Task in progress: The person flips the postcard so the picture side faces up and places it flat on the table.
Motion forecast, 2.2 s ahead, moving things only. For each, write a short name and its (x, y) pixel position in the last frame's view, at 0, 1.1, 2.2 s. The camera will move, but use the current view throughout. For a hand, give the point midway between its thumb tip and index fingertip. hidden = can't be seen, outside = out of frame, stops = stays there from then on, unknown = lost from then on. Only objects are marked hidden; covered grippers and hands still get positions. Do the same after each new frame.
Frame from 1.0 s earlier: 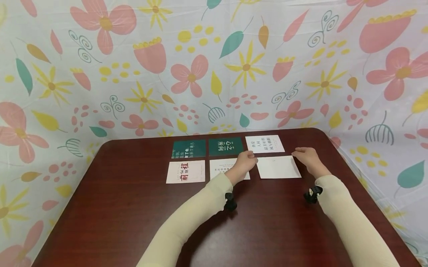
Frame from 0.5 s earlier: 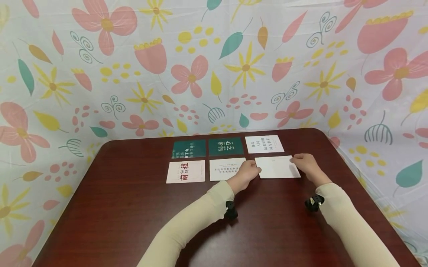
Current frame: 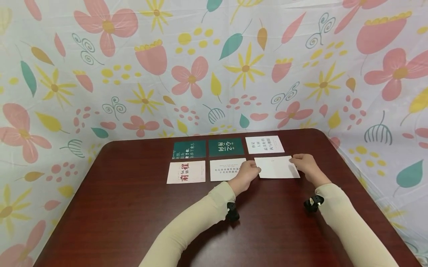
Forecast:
white postcard: (277, 168) (273, 157) (274, 156)
left hand: (265, 166) (260, 155) (261, 157)
right hand: (300, 158) (298, 150) (304, 148)

